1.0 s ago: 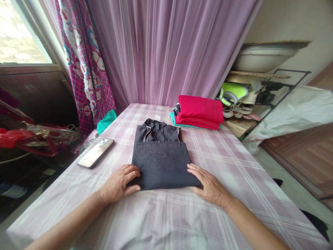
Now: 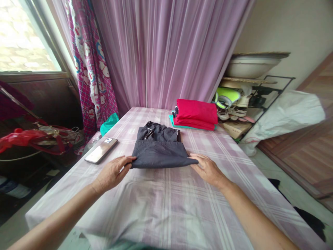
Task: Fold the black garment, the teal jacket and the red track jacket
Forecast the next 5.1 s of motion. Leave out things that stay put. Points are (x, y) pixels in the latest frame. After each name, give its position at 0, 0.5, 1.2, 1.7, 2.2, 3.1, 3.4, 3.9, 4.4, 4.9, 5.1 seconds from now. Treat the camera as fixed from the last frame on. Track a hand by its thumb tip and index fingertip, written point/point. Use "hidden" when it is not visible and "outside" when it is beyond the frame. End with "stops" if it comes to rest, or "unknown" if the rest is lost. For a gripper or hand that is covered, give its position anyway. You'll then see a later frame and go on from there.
left hand: (132, 165)/(135, 160) (136, 122)/(134, 126) (144, 135)/(140, 131) (156, 138)/(157, 133) (149, 139)/(147, 134) (149, 146)/(146, 140) (159, 155)/(158, 146) (161, 156)/(161, 147) (161, 146)/(161, 142) (154, 145)/(151, 138) (154, 145)/(151, 139)
right hand: (191, 163)/(187, 160) (188, 128)/(187, 133) (172, 133)/(174, 129) (156, 134)/(157, 133) (169, 141)/(171, 137) (186, 153)/(189, 147) (184, 153)/(184, 147) (179, 142)/(183, 134) (168, 148)/(170, 142) (168, 147)/(169, 141) (162, 145)/(164, 139)

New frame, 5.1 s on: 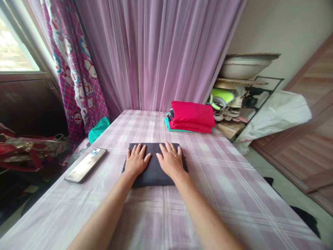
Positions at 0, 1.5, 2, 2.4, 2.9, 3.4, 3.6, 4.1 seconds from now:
black garment with mint panel: (154, 165) (155, 165) (157, 165) (163, 151) (196, 90) (195, 106) stops
left hand: (149, 154)/(146, 146) (125, 169)/(126, 169) (128, 166)/(129, 163) (142, 151)/(142, 148) (171, 95)/(171, 93) (171, 123)/(165, 120) (156, 138)/(151, 134) (145, 144)/(143, 140)
right hand: (158, 154)/(159, 146) (185, 171)/(186, 172) (181, 169)/(182, 168) (181, 158)/(180, 154) (218, 100)/(222, 95) (190, 114)/(193, 109) (192, 116)/(194, 109) (194, 125)/(196, 118)

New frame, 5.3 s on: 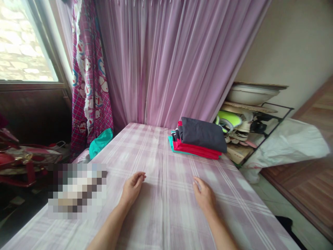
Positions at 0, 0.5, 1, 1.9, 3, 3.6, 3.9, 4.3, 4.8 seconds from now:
black garment with mint panel: (203, 134) (203, 133) (174, 175) (156, 111) (156, 160) (152, 118) (145, 141) (150, 151) (156, 166)
left hand: (145, 176)/(145, 175) (143, 173)/(143, 174) (125, 167)/(125, 166) (108, 167)/(107, 164) (110, 167)/(111, 163) stops
right hand: (196, 182)/(192, 177) (191, 140)/(190, 136) (159, 166)/(159, 170) (163, 111)/(161, 104) (169, 180)/(166, 184) (165, 90)/(163, 88) (166, 151)/(161, 152) (160, 163)/(161, 162) (148, 149)/(147, 148)

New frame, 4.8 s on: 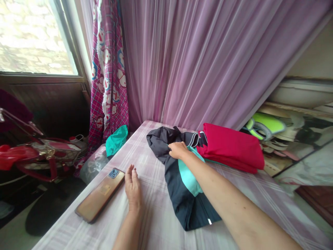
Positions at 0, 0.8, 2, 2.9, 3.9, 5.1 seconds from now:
black garment with mint panel: (182, 175) (210, 194) (168, 136) (187, 140) stops
red track jacket with white collar: (232, 145) (232, 145) (232, 145) (228, 185) (236, 221) hidden
right hand: (170, 153)/(169, 152) outside/(183, 221) (190, 167)/(187, 165) (219, 159)/(219, 152) (222, 167)/(221, 167) unknown

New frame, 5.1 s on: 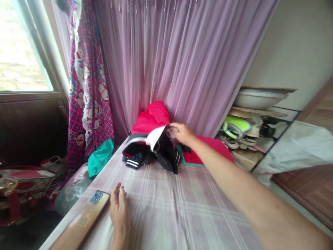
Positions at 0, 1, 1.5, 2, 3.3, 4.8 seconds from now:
red track jacket with white collar: (211, 149) (213, 196) (230, 219) (224, 237) (150, 147) (151, 147)
red track jacket with white collar: hidden (208, 152) (208, 152) (208, 152) (208, 152) (211, 173)

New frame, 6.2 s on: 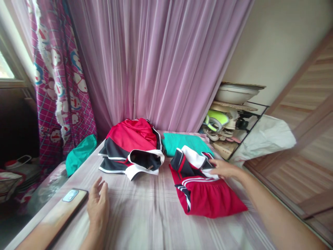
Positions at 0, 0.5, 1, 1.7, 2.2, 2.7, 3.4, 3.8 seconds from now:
red track jacket with white collar: (206, 187) (174, 140) (144, 96) (132, 142) stops
teal jacket: (185, 143) (185, 143) (185, 143) (188, 146) (200, 191) (204, 162) (198, 194) (204, 212)

